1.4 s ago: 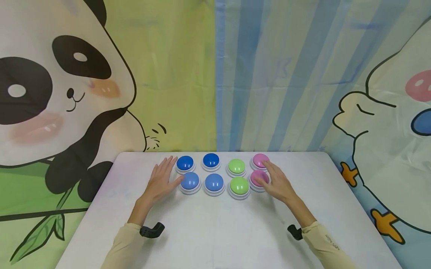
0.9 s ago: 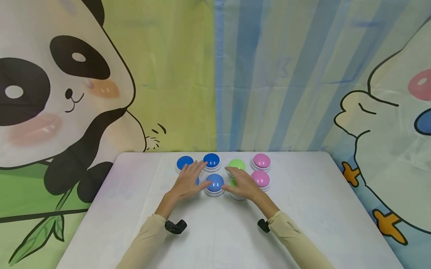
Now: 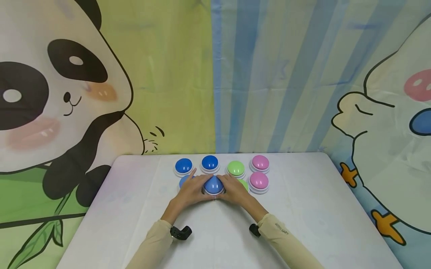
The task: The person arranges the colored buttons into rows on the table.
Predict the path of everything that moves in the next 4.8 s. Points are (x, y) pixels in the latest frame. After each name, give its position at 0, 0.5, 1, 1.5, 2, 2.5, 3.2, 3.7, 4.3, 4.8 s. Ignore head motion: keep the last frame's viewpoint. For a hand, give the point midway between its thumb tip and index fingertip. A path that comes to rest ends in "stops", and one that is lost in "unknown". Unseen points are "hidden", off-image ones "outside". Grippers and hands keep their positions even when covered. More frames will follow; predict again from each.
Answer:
light blue button: (213, 186) (210, 191) (195, 200) (187, 208) (184, 225) (184, 231) stops
left hand: (212, 187) (208, 192) (192, 202) (183, 210) (182, 226) (182, 231) (183, 230) (183, 230) (177, 188) (184, 187)
right hand: (214, 187) (211, 192) (194, 202) (188, 209) (185, 226) (184, 231) (187, 232) (187, 232) (190, 188) (188, 185)

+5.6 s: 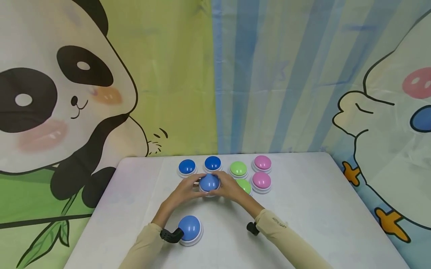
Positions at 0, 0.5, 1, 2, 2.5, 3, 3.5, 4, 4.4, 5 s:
light blue button: (209, 184) (215, 194) (221, 215) (226, 225) stops
left hand: (205, 186) (210, 196) (217, 217) (225, 226) (224, 225) (224, 225) (228, 190) (236, 171) stops
right hand: (208, 184) (215, 195) (221, 218) (226, 227) (226, 226) (226, 226) (235, 191) (239, 170) stops

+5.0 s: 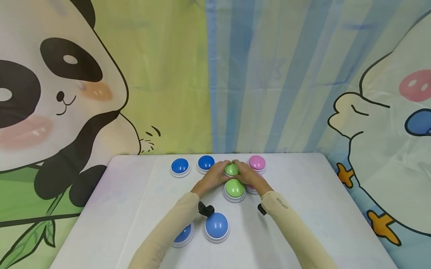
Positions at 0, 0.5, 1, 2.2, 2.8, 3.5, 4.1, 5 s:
green button: (232, 170) (230, 165) (234, 180) (256, 201) (256, 223) stops
left hand: (230, 171) (229, 166) (232, 182) (255, 204) (254, 227) (257, 228) stops
right hand: (230, 171) (230, 164) (234, 183) (258, 206) (256, 227) stops

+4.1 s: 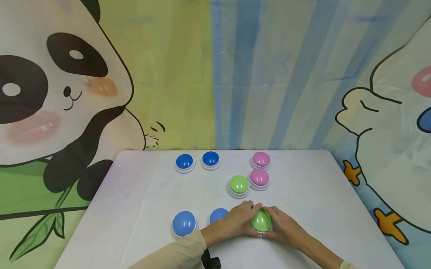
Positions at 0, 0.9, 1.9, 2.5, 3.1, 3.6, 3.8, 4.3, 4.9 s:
green button: (239, 186) (239, 186) (239, 185) (238, 186) (239, 186) (238, 187) (239, 187) (246, 189) (257, 191)
left hand: (261, 223) (262, 222) (236, 187) (237, 187) (237, 187) (237, 187) (238, 188) (244, 190) (255, 192)
right hand: (260, 224) (259, 224) (239, 190) (236, 188) (237, 188) (237, 189) (238, 189) (245, 191) (257, 194)

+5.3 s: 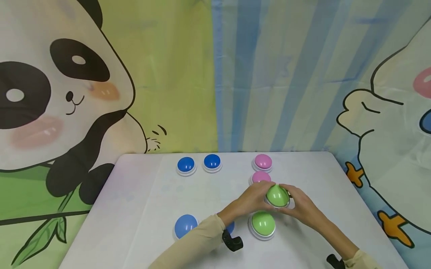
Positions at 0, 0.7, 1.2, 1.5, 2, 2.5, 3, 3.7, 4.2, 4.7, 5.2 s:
green button: (277, 197) (301, 201) (304, 216) (307, 226) (306, 230) (307, 230) (306, 230) stops
left hand: (276, 199) (299, 204) (301, 220) (304, 229) (304, 234) (305, 234) (304, 231) (273, 193) (254, 182) (256, 184) (257, 186)
right hand: (279, 199) (301, 205) (302, 218) (304, 227) (304, 231) (302, 231) (303, 230) (295, 208) (280, 190) (264, 183) (264, 185)

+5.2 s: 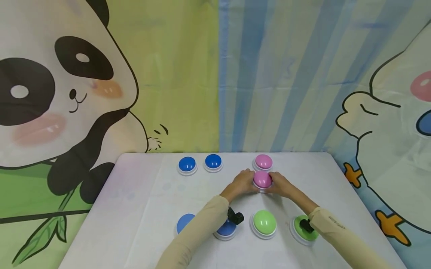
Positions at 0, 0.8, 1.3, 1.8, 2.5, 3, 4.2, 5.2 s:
left hand: (258, 185) (251, 185) (240, 186) (224, 189) (199, 192) (192, 194) (184, 217) (183, 242)
right hand: (265, 184) (258, 185) (249, 187) (231, 191) (207, 193) (200, 196) (194, 218) (189, 244)

